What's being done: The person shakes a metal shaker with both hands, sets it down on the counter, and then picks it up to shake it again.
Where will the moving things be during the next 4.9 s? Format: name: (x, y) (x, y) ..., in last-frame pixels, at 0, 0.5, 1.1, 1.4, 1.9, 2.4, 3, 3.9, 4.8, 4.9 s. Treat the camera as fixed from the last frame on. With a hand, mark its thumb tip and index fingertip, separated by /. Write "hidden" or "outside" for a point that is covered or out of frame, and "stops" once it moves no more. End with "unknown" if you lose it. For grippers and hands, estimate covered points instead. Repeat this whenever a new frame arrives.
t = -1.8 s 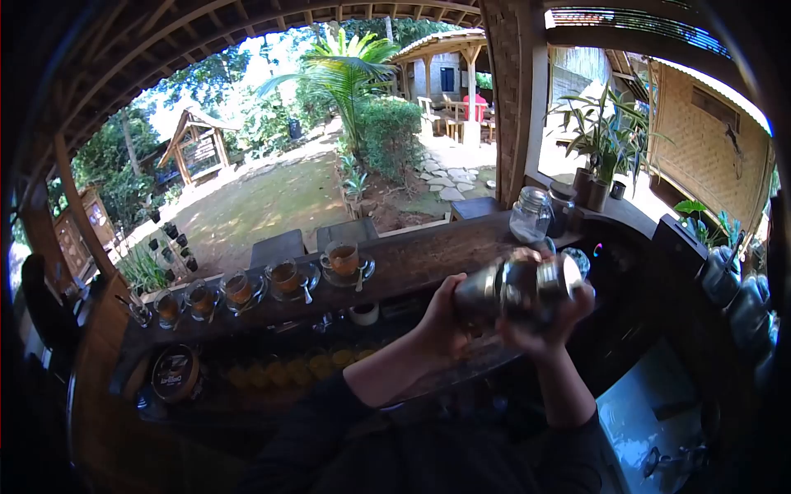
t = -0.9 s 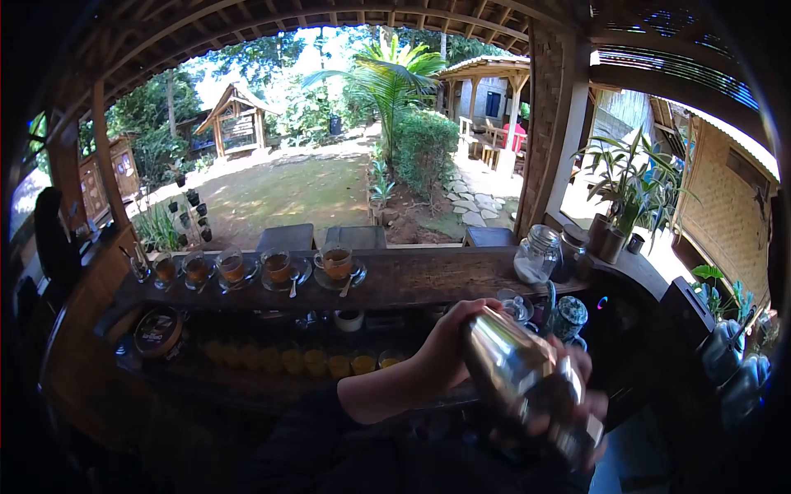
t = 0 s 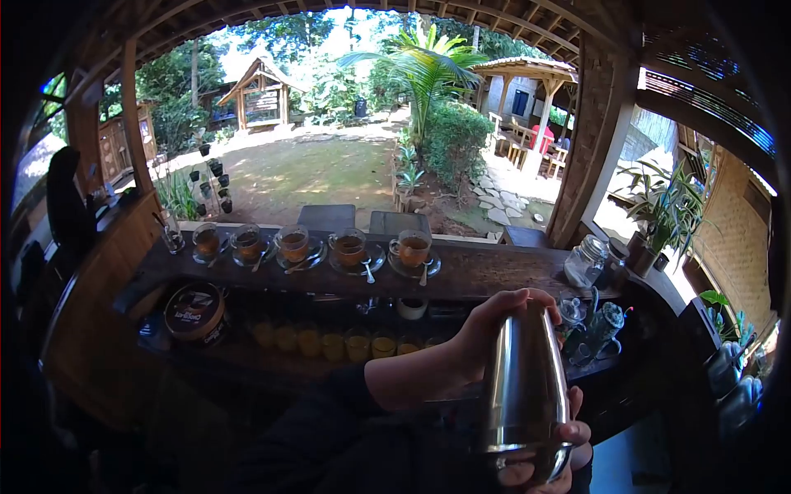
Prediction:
stainless steel cocktail shaker: (526, 398) (466, 367) (506, 351) (556, 315) (620, 382) (641, 396) (622, 329) (505, 410) (552, 418) (582, 388)
left hand: (523, 292)/(552, 303) (446, 267)/(477, 280) (463, 286)/(491, 297) (506, 289)/(523, 298) (595, 302)/(612, 309) (628, 312)/(640, 317) (572, 306)/(584, 313) (503, 304)/(529, 321) (550, 307)/(582, 313) (568, 295)/(591, 303)
right hand: (573, 411)/(535, 366) (450, 388)/(502, 347) (476, 398)/(536, 372) (534, 345)/(615, 316) (599, 424)/(643, 412) (629, 465)/(656, 442) (612, 370)/(668, 359) (465, 439)/(518, 468) (518, 466)/outside (560, 459)/(611, 443)

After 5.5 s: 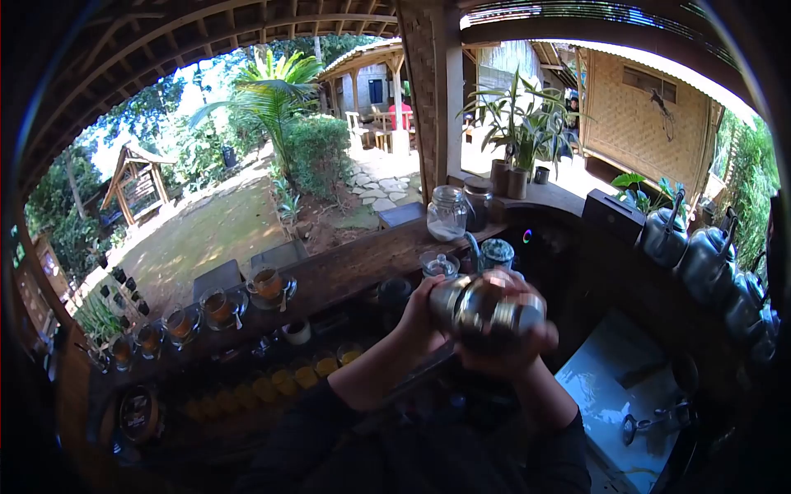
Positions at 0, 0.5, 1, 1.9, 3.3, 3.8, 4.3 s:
stainless steel cocktail shaker: (484, 310) (487, 356) (445, 379) (237, 391) (461, 275) (496, 300) (452, 322)
left hand: (441, 274)/(464, 278) (439, 270)/(474, 267) (382, 278)/(422, 280) (224, 323)/(250, 323) (403, 250)/(435, 252) (422, 232)/(451, 233) (370, 248)/(410, 247)
right hand: (458, 352)/(520, 308) (481, 411)/(516, 430) (484, 454)/(500, 432) (226, 441)/(201, 417) (443, 329)/(518, 265) (524, 360)/(560, 266) (438, 391)/(510, 367)

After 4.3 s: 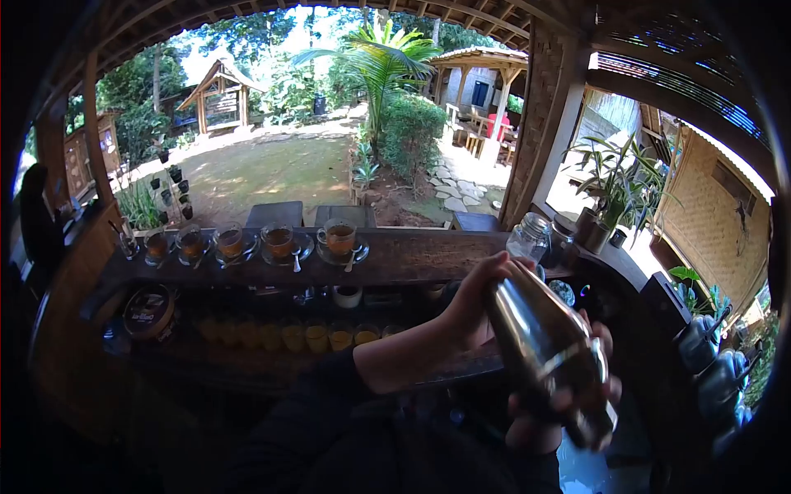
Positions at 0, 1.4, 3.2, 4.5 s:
stainless steel cocktail shaker: (552, 350) (522, 357) (420, 407) (435, 390)
left hand: (501, 255)/(529, 267) (474, 291)/(499, 310) (422, 290)/(459, 301) (425, 285)/(456, 293)
right hand: (512, 407)/(590, 404) (478, 394)/(602, 403) (410, 454)/(472, 426) (411, 450)/(509, 411)

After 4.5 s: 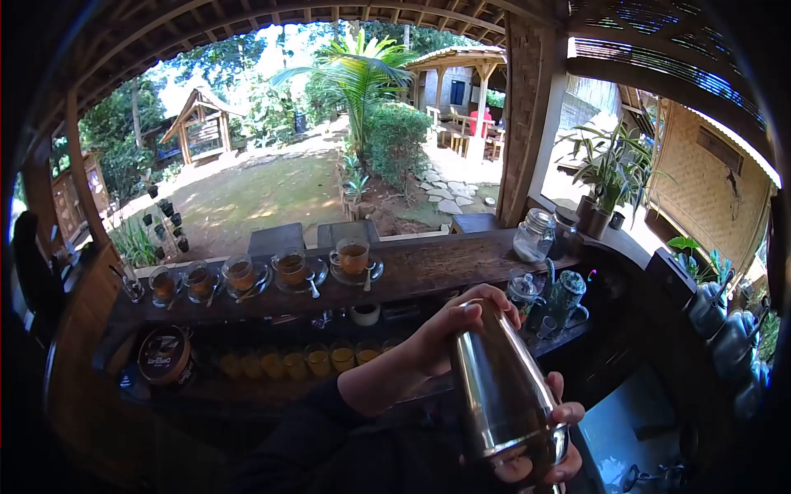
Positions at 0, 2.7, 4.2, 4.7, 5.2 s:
stainless steel cocktail shaker: (504, 395) (427, 396) (571, 360) (580, 360) (569, 352)
left hand: (477, 301)/(503, 304) (389, 302)/(424, 312) (537, 290)/(552, 293) (555, 293)/(568, 295) (529, 287)/(546, 288)
right hand: (496, 453)/(570, 400) (395, 430)/(446, 452) (581, 387)/(614, 357) (586, 397)/(615, 387) (564, 384)/(607, 364)

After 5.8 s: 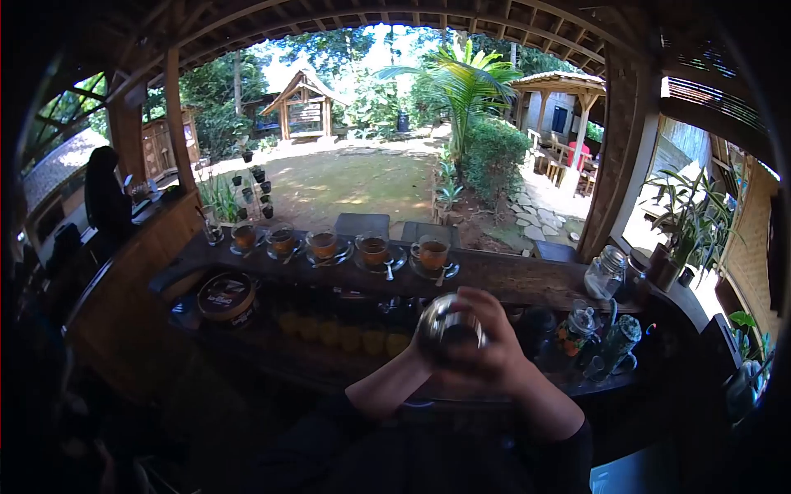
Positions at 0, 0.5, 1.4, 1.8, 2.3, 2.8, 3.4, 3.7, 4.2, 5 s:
stainless steel cocktail shaker: (450, 331) (299, 291) (224, 313) (228, 312) (264, 357) (358, 428) (377, 337) (400, 419) (296, 354) (244, 329)
left hand: (447, 301)/(468, 300) (294, 284)/(307, 276) (231, 287)/(246, 278) (231, 287)/(244, 276) (253, 294)/(268, 288) (298, 330)/(328, 327) (362, 329)/(374, 321) (337, 325)/(361, 327) (281, 298)/(299, 297) (252, 279)/(269, 282)
right hand: (444, 375)/(463, 337) (294, 347)/(271, 324) (214, 351)/(193, 337) (223, 351)/(196, 332) (281, 404)/(257, 409) (401, 462)/outside (406, 379)/(397, 348) (445, 461)/(447, 475) (319, 396)/(294, 373) (247, 360)/(227, 363)

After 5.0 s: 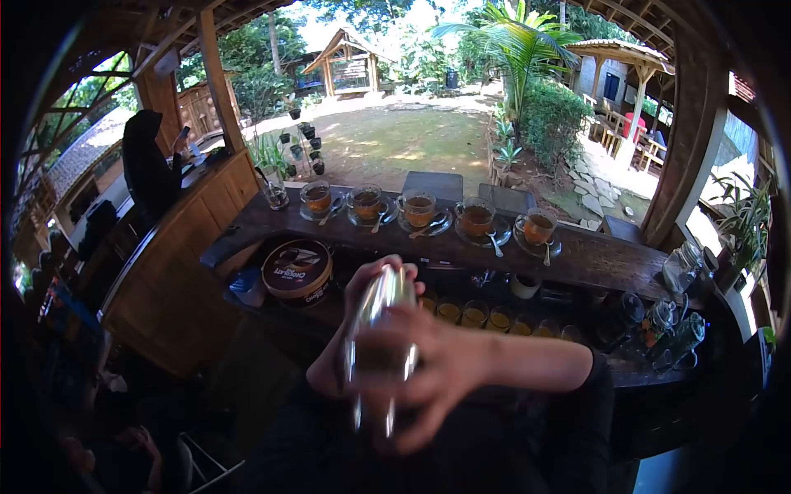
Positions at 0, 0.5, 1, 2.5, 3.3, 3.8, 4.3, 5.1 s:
stainless steel cocktail shaker: (381, 346) (437, 287) (511, 324) (707, 394) (656, 443) (665, 440) (692, 421) (714, 413)
left hand: (376, 269)/(400, 274) (417, 286)/(433, 283) (485, 284)/(503, 286) (702, 317)/(705, 328) (691, 346)/(694, 366) (678, 346)/(685, 363) (689, 353)/(692, 367) (712, 343)/(715, 351)
right hand: (395, 390)/(384, 411) (445, 345)/(453, 330) (533, 387)/(545, 366) (675, 425)/(726, 417) (599, 472)/(676, 473) (629, 470)/(687, 461) (666, 445)/(714, 451) unknown

